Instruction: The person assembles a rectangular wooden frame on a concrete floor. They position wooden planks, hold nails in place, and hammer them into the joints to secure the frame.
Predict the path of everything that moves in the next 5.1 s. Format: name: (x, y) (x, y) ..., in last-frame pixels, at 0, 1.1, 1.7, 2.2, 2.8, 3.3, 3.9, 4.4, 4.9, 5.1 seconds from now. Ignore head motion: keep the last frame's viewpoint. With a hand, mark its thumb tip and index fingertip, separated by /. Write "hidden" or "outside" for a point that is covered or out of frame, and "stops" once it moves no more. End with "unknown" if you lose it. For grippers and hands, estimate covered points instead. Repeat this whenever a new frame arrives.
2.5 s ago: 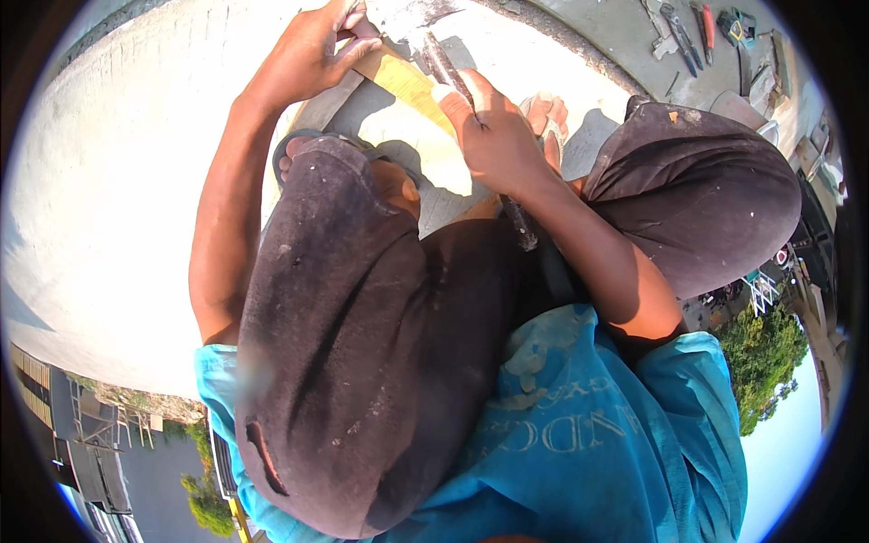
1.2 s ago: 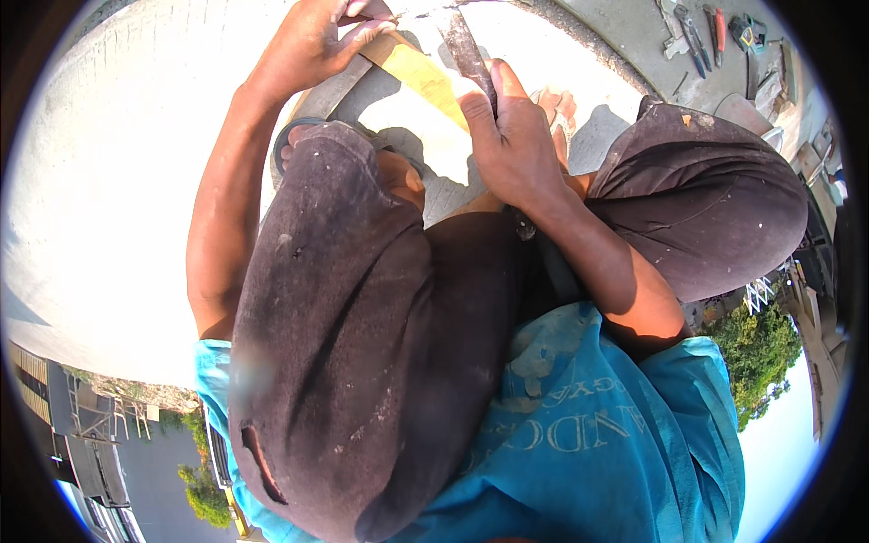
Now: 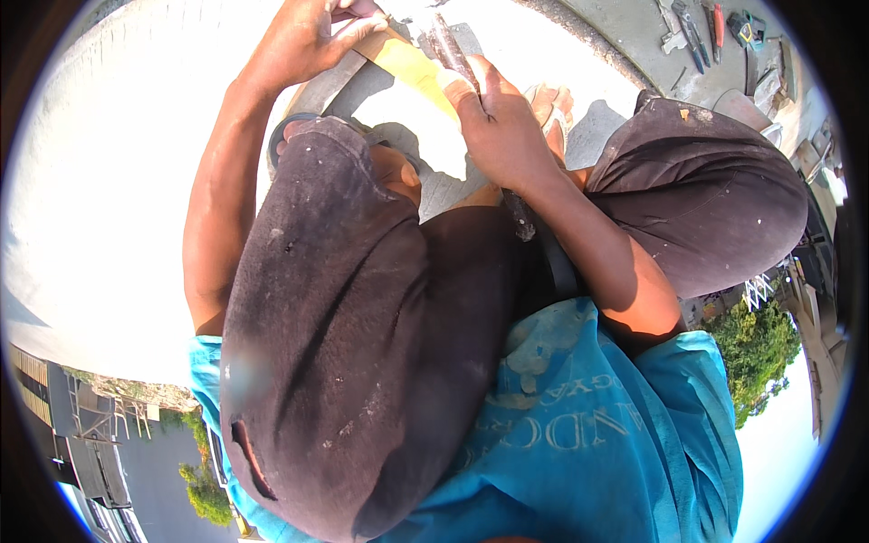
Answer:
metal-handled hatchet: (464, 79) (470, 68) (460, 76) (471, 83) (484, 64) (619, 41) (455, 76) (525, 51) (604, 57) (472, 65)
left hand: (372, 19)/(359, 2) (371, 18)/(361, 5) (372, 26)/(370, 7) (379, 66)/(376, 7) (369, 60)/(364, 10) (365, 59)/(363, 14) (365, 57)/(371, 21) (368, 57)/(371, 27) (373, 55)/(373, 19) (370, 56)/(366, 18)
right hand: (462, 72)/(478, 59) (463, 74)/(483, 46) (469, 66)/(477, 54) (461, 77)/(462, 109) (477, 66)/(469, 91) (557, 25)/(531, 39) (464, 77)/(469, 95) (503, 67)/(485, 82) (514, 77)/(494, 95) (456, 80)/(455, 94)

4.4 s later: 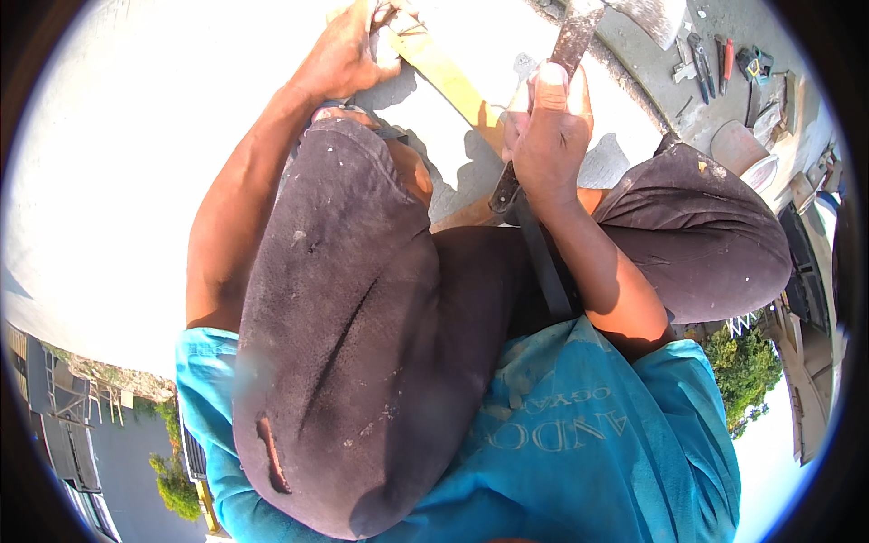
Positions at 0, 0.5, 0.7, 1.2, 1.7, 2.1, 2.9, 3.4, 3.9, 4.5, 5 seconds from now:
metal-handled hatchet: (559, 65) (629, 81) (501, 73) (605, 88) (467, 89) (519, 62) (458, 89) (557, 72) (471, 79) (478, 57) (461, 45)
left hand: (402, 49)/(409, 22) (407, 49)/(412, 14) (405, 49)/(406, 11) (399, 52)/(402, 12) (393, 54)/(405, 10) (396, 55)/(399, 9) (387, 53)/(389, 7) (390, 53)/(391, 9) (393, 52)/(398, 6) (396, 49)/(393, 7) (370, 45)/(432, 34)
right hand: (538, 77)/(516, 90) (544, 88)/(521, 103) (486, 85)/(481, 99) (504, 89)/(493, 117) (471, 97)/(472, 113) (501, 76)/(485, 109) (482, 85)/(475, 108) (467, 98)/(464, 96) (458, 92)/(466, 91) (461, 76)/(464, 71) (413, 80)/(413, 70)

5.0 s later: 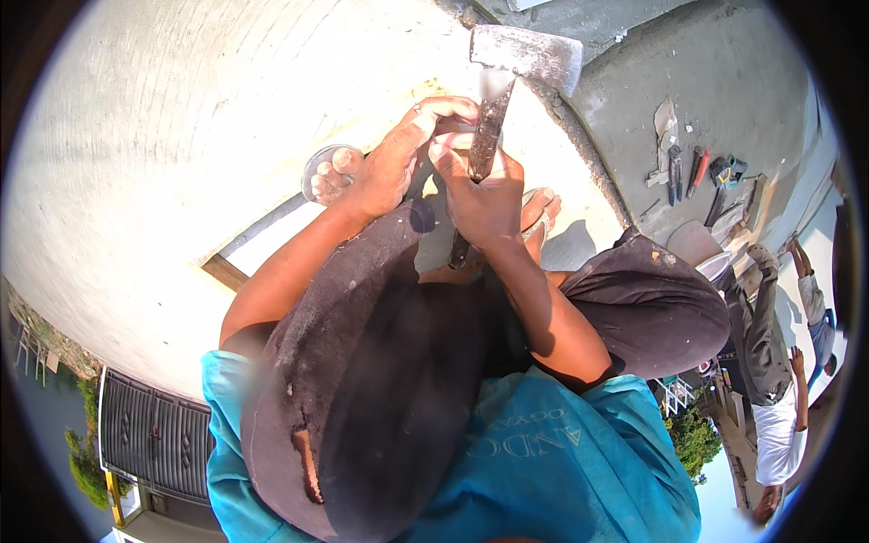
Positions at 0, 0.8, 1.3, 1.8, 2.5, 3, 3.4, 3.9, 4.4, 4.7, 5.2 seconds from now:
metal-handled hatchet: (486, 133) (537, 87) (527, 105) (533, 110) (567, 49) (527, 107) (535, 108) (595, 36) (564, 83) (554, 90) (611, 39)
steel nail: hidden hidden (429, 80) (450, 79) (446, 79) (445, 73) (448, 72) (451, 74) (445, 79) stops
left hand: (421, 113)/(468, 117) (415, 62)/(417, 65) (418, 77)/(423, 82) (443, 83)/(440, 87) (440, 82)/(434, 87) (436, 84)/(428, 88) (440, 81)/(434, 84) (440, 85)/(434, 85) (449, 123)/(448, 88) (456, 172)/(476, 153) (451, 165)/(466, 147)
right hand: (439, 152)/(439, 142) (525, 110)/(527, 105) (523, 131)/(528, 123) (528, 131)/(533, 114) (547, 67)/(548, 29) (540, 99)/(539, 63) (545, 94)/(543, 61) (565, 54)/(569, 14) (559, 96)/(558, 58) (549, 108)/(550, 72) (576, 54)/(579, 22)

